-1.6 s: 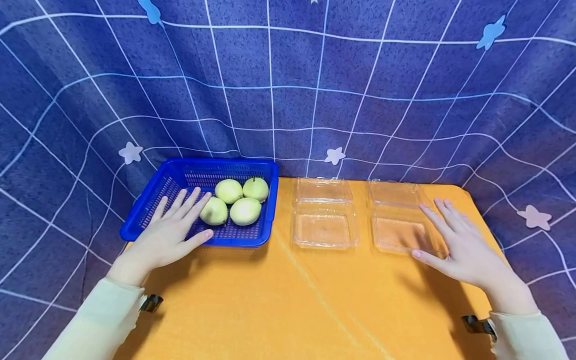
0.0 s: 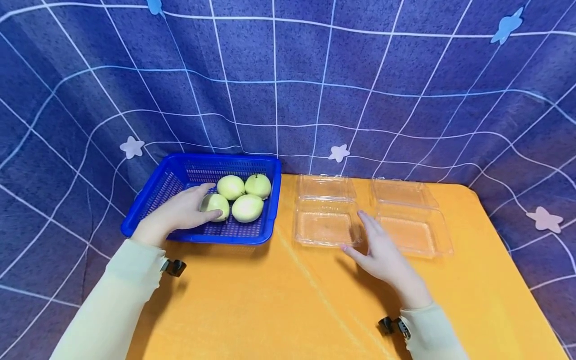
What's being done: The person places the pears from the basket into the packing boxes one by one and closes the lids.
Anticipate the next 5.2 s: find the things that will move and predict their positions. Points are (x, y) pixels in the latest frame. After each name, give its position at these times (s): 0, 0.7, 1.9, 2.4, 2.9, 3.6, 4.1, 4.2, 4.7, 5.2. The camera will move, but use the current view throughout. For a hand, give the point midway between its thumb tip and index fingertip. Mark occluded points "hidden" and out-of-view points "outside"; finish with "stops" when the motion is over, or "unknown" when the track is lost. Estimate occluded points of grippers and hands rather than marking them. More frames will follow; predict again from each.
pale green pear: (217, 208) (217, 208) (220, 214) (218, 216) (224, 200) (273, 189) (300, 194) (307, 198) (330, 211) (336, 221)
left hand: (212, 198) (214, 203) (223, 215) (221, 217) (222, 201) (270, 189) (299, 192) (305, 197) (326, 211) (331, 216)

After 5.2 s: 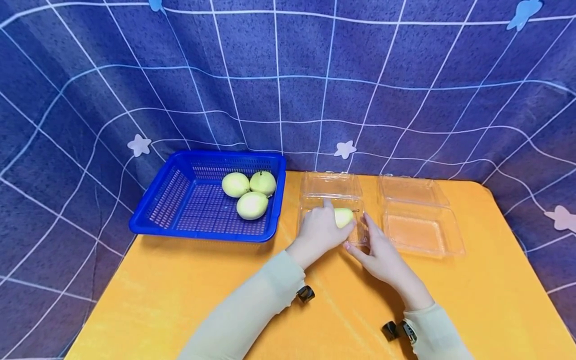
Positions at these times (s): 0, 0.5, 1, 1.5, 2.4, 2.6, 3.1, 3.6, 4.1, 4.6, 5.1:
pale green pear: (340, 219) (342, 222) (342, 221) (343, 223) (349, 224) (349, 224) (346, 224) (344, 224) (335, 222) (327, 222) (327, 222)
left hand: (335, 214) (335, 215) (333, 216) (336, 218) (340, 220) (339, 219) (335, 219) (333, 219) (328, 212) (302, 199) (242, 169)

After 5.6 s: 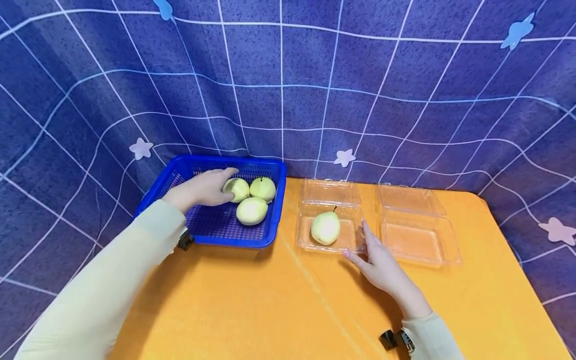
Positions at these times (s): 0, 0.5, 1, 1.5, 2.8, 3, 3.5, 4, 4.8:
pale green pear: (236, 190) (238, 189) (239, 190) (239, 191) (235, 189) (238, 179) (255, 171) (285, 183) (321, 211)
left hand: (231, 182) (238, 187) (235, 188) (235, 190) (232, 192) (236, 182) (254, 174) (283, 185) (318, 214)

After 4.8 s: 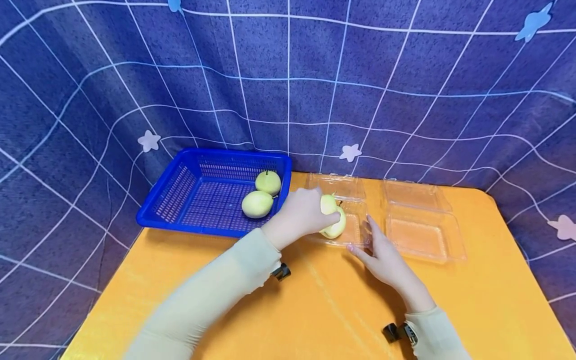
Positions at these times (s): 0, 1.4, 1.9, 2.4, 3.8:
pale green pear: (334, 225) (344, 222) (350, 224) stops
pale green pear: (326, 206) (324, 215) (325, 219) (324, 221) (321, 225)

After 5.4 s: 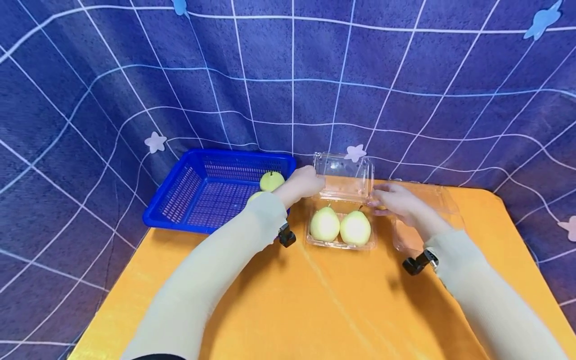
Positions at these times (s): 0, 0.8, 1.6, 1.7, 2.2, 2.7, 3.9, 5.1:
clear plastic clamshell box: (341, 208) (341, 213) (341, 222) stops
left hand: (312, 180) (309, 184) (308, 222) (308, 226) (306, 230) (306, 229) (306, 229) (307, 237)
right hand: (367, 190) (373, 195) (368, 223) (367, 225) (365, 233) stops

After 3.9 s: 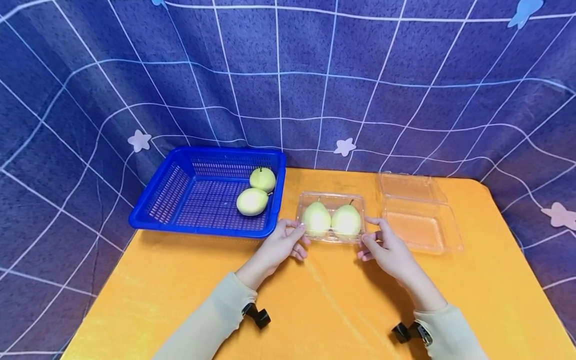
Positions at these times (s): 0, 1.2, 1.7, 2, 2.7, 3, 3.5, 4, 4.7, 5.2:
pale green pear: (346, 221) (346, 221) (346, 221) (346, 221) (346, 221) (346, 221) (346, 221) (349, 216) (349, 190) (347, 188)
pale green pear: (316, 219) (316, 219) (316, 219) (316, 219) (316, 219) (316, 219) (316, 219) (320, 213) (322, 187) (321, 187)
clear plastic clamshell box: (331, 217) (331, 216) (331, 217) (332, 217) (332, 217) (331, 217) (331, 217) (334, 211) (336, 184) (335, 184)
left hand: (297, 226) (298, 233) (297, 234) (297, 234) (297, 233) (297, 233) (296, 227) (302, 217) (306, 188) (303, 190)
right hand: (358, 227) (356, 231) (356, 231) (356, 231) (356, 231) (357, 231) (357, 228) (354, 221) (354, 190) (352, 189)

